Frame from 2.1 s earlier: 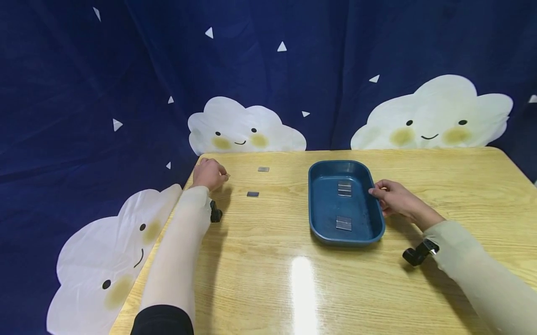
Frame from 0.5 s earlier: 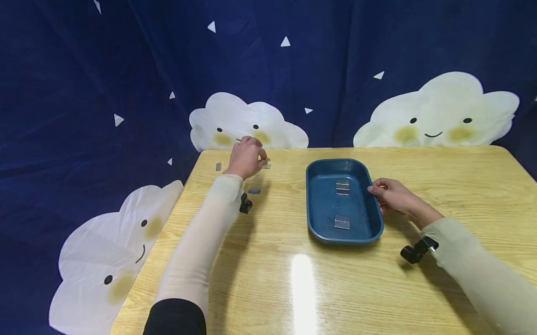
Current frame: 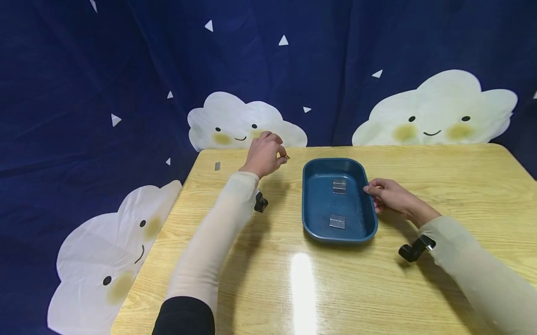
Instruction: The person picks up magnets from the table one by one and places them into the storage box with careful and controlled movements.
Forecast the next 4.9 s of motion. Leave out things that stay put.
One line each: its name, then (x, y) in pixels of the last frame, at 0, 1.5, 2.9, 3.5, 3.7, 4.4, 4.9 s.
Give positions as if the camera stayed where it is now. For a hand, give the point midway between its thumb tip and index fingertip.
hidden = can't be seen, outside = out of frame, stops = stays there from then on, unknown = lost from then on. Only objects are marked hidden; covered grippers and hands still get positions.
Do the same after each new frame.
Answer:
small silver rectangular magnet: (288, 158) hidden hidden (337, 207) stops
left hand: (288, 159) (340, 177) (346, 199) (345, 196) (344, 195) (340, 182) (314, 166)

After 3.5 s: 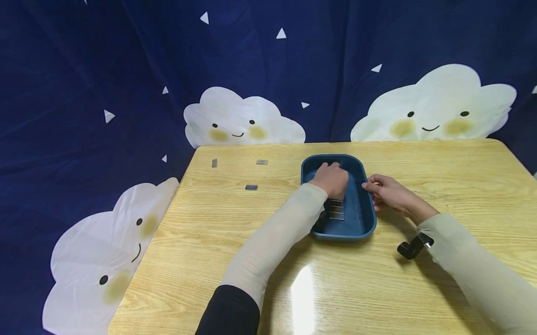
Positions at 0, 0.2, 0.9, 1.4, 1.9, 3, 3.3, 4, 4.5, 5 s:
left hand: (344, 192) (343, 191) (339, 178) (313, 163) (279, 161) (226, 179) (236, 178) (255, 188) stops

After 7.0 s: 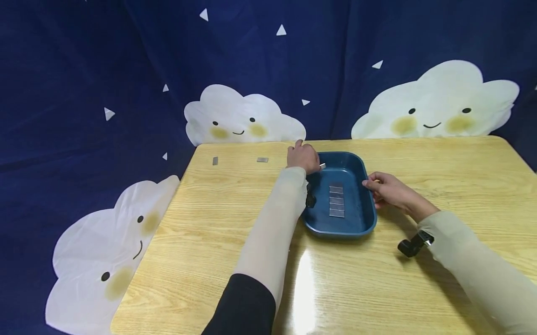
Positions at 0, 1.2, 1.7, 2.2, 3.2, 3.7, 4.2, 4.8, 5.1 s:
small silver rectangular magnet: (322, 166) (321, 171) (321, 177) stops
left hand: (320, 168) (320, 172) (320, 174) (319, 168) (293, 149) (259, 156) (259, 158) (262, 165) (260, 170)

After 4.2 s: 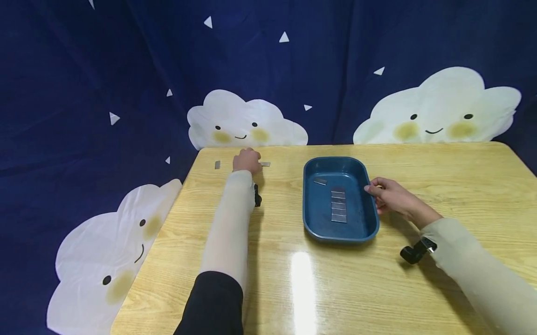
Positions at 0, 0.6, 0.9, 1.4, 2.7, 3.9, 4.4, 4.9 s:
small silver rectangular magnet: (265, 164) (265, 165) (264, 169) (263, 170) (262, 172) (282, 158) (303, 163) hidden
left hand: (261, 162) (264, 169) (262, 174) (264, 172) (264, 173) (284, 161) (303, 164) (320, 173)

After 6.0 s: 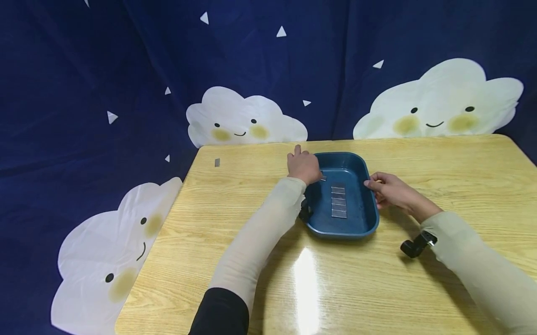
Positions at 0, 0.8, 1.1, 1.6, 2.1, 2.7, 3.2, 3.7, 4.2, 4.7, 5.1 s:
left hand: (320, 175) (315, 177) (315, 177) (315, 177) (315, 174) (311, 162) (301, 149) (268, 142) (231, 161) (223, 166) (221, 177)

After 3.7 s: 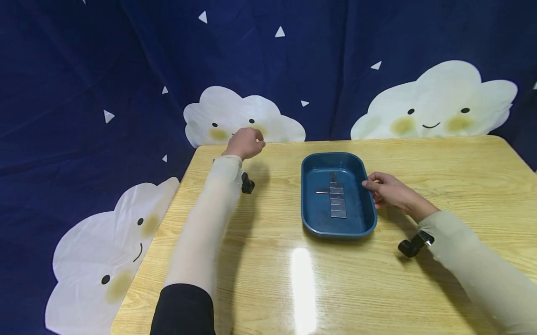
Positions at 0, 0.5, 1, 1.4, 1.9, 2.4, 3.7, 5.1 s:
small silver rectangular magnet: hidden hidden hidden (216, 162) (217, 162) (217, 170) (222, 170) (279, 143)
left hand: (266, 143) (229, 161) (221, 166) (219, 177) (222, 173) (217, 173) (222, 172) (279, 146)

